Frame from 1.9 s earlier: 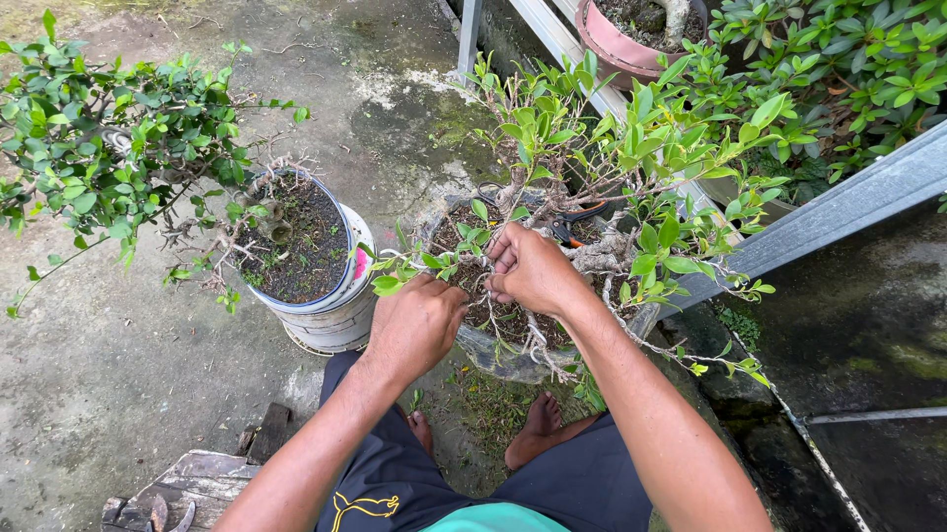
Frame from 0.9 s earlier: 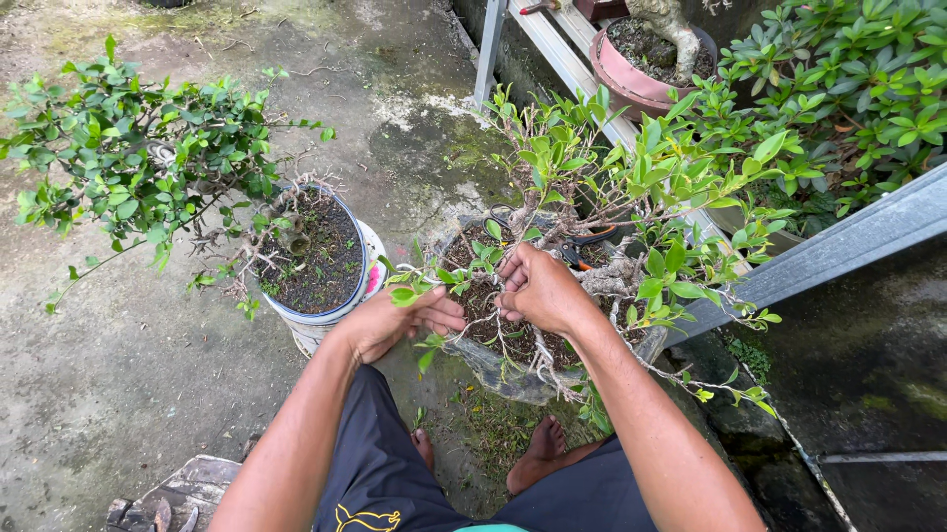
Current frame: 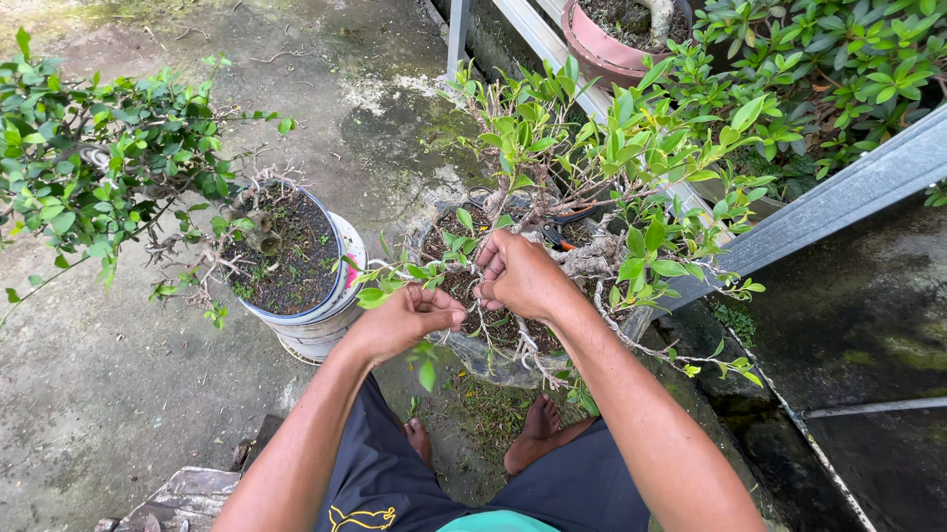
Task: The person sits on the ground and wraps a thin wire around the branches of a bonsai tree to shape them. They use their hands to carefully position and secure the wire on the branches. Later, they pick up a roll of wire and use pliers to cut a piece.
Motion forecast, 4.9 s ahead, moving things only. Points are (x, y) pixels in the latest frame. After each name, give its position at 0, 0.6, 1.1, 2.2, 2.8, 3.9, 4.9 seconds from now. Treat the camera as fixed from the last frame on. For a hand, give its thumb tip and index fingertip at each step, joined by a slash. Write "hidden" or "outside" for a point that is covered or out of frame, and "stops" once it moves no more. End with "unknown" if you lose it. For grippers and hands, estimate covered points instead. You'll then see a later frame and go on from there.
left hand: (466, 319)/(465, 314) (456, 327)/(458, 320) (455, 327)/(456, 325) (443, 322)/(444, 328) (438, 319)/(438, 325) (446, 332)/(443, 319) (440, 326)/(443, 323)
right hand: (483, 292)/(479, 267) (482, 289)/(481, 267) (482, 291)/(481, 267) (455, 315)/(452, 300) (446, 322)/(443, 311) (457, 316)/(454, 321) (450, 320)/(448, 325)

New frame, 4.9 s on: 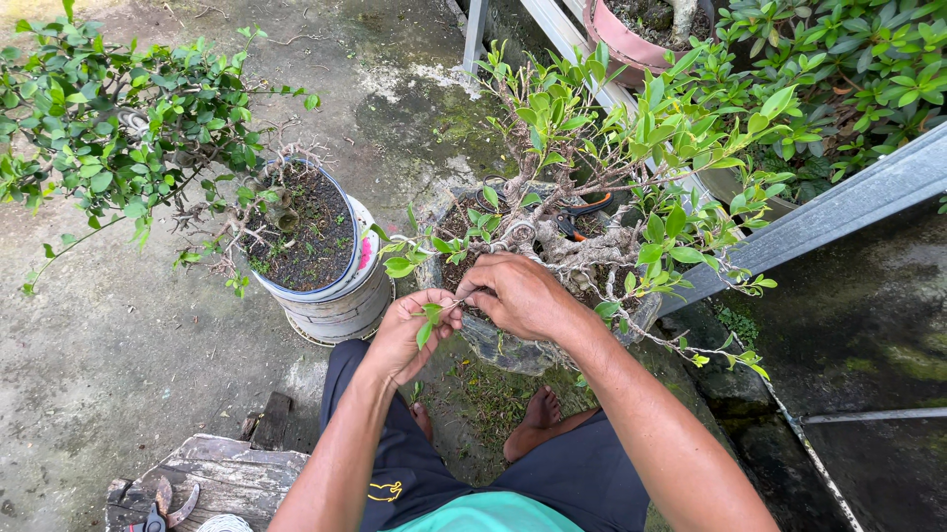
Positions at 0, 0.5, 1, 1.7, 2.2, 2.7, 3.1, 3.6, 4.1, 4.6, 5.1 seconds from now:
left hand: (455, 304)/(458, 302) (447, 286)/(455, 301) (467, 306)/(463, 312) (463, 309)/(460, 312) (450, 298)/(466, 299) (460, 302)/(469, 306) (469, 301)/(471, 304) (469, 302)/(473, 301) (463, 289)/(467, 292) (469, 292)/(468, 294) (471, 281)/(468, 293)
right hand: (468, 297)/(465, 301) (472, 300)/(466, 304) (473, 298)/(463, 296) (486, 290)/(487, 290) (482, 288)/(479, 284) (480, 292)/(481, 295) (480, 292)/(486, 298) (486, 289)/(482, 278) (500, 269)/(487, 259) (492, 287)/(483, 285) (488, 279)/(480, 273)

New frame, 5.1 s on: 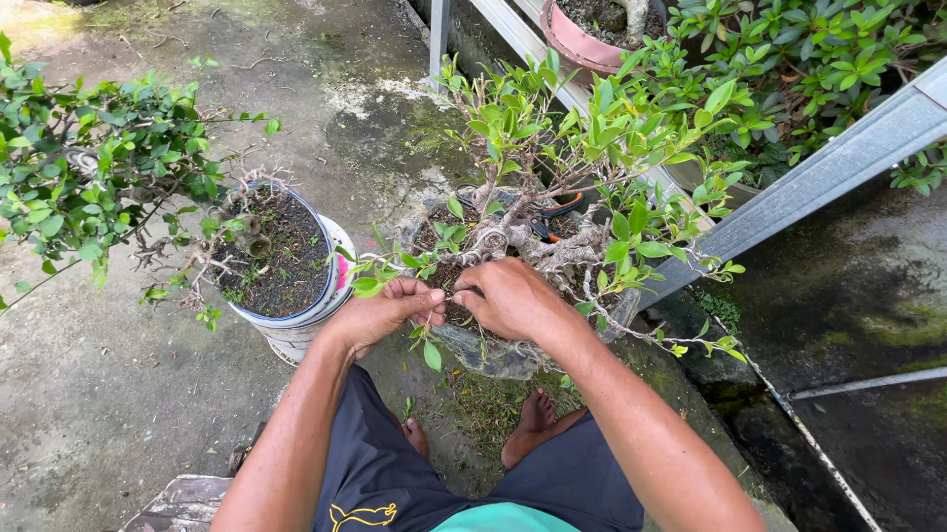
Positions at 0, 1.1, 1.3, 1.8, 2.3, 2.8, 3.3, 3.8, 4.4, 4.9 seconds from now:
left hand: (447, 294)/(446, 306) (451, 293)/(451, 305) (459, 292)/(458, 298) (473, 290)/(468, 301) (480, 297)/(472, 313) (480, 301)/(476, 316) (416, 400)/(389, 390) (415, 414)/(397, 408) stops
right hand: (461, 291)/(454, 286) (541, 494)/(537, 489) (537, 491)/(537, 485) (527, 500)/(529, 489) (524, 496)/(526, 489) (524, 489)/(522, 487) (552, 479)/(548, 469) (557, 440)/(575, 405) (563, 432)/(578, 402) (562, 433)/(577, 407)

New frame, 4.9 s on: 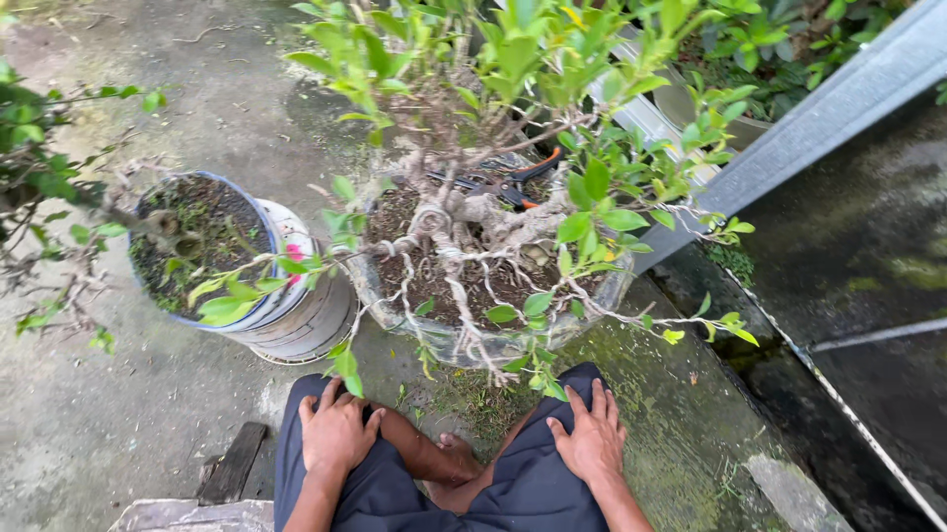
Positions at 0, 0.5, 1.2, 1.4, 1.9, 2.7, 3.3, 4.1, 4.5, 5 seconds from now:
coil of silver wire: outside outside outside outside (193, 500) (383, 456) (383, 463) (397, 430) (351, 441) (331, 475)
left hand: (382, 413)/(365, 410) (367, 406)/(358, 392) outside outside (220, 503)/(211, 424) (388, 448)/(383, 406) (395, 409)/(399, 391) (397, 412)/(395, 403) (361, 399)/(364, 383) (370, 450)/(380, 433)
right hand: (551, 421)/(567, 389) (506, 362)/(521, 332) (496, 374)/(514, 331) (498, 376)/(514, 333) (444, 418)/(448, 387) (470, 458)/(468, 449) (446, 485)/(440, 450) (498, 412)/(492, 412) (562, 426)/(548, 421) (739, 404)/(741, 415)

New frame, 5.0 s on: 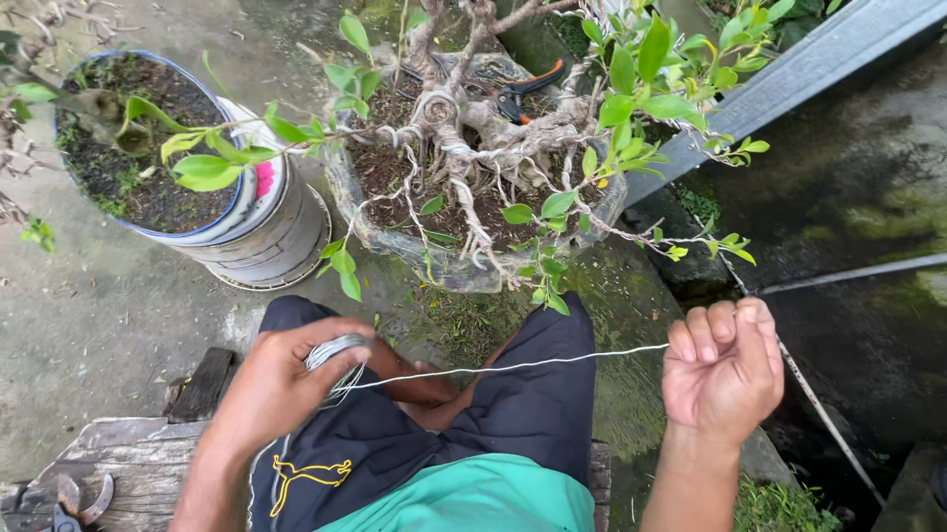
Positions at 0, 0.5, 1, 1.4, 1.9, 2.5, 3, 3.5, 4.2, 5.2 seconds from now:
coil of silver wire: (334, 366) (351, 363) (235, 345) (165, 355) (282, 393) (314, 421) (315, 416) (329, 395) (447, 445) (468, 439)
left hand: (365, 354)/(374, 339) (371, 344)/(373, 325) (227, 312)/(227, 302) (158, 319)/(158, 309) (303, 360)/(311, 342) (356, 423)/(369, 394) (348, 379)/(325, 410) (357, 355)/(359, 378) (471, 414)/(490, 417) (477, 404)/(474, 415)
right hand: (742, 310)/(745, 319) (561, 377)/(572, 340) (518, 423)/(509, 428) (651, 368)/(643, 350) (425, 439)/(420, 424) (507, 397)/(495, 384) (553, 371)/(546, 363) (590, 353)/(584, 337) (572, 356)/(566, 348) (589, 347)/(584, 341)

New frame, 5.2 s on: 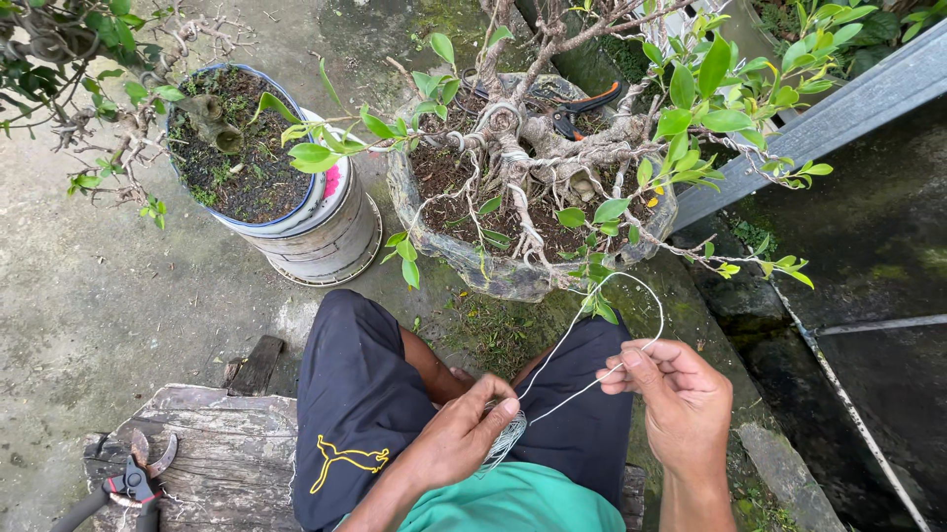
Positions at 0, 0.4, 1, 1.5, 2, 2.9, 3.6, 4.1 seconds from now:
coil of silver wire: (503, 436) (498, 446) (503, 464) (502, 460) (496, 467) (470, 463) (468, 454) (497, 449)
left hand: (514, 402)/(510, 413) (513, 429)/(504, 444) (529, 438)/(546, 425) (529, 432)/(535, 433) (524, 440)/(522, 450) (501, 438)/(473, 452) (495, 430)/(467, 445) (517, 432)/(511, 433)
right hand: (630, 355)/(625, 350) (622, 363)/(621, 353) (623, 361)/(622, 352) (630, 358)/(627, 353) (643, 352)/(644, 323) (655, 354)/(655, 324) (639, 365)/(638, 335) (548, 423)/(547, 423)

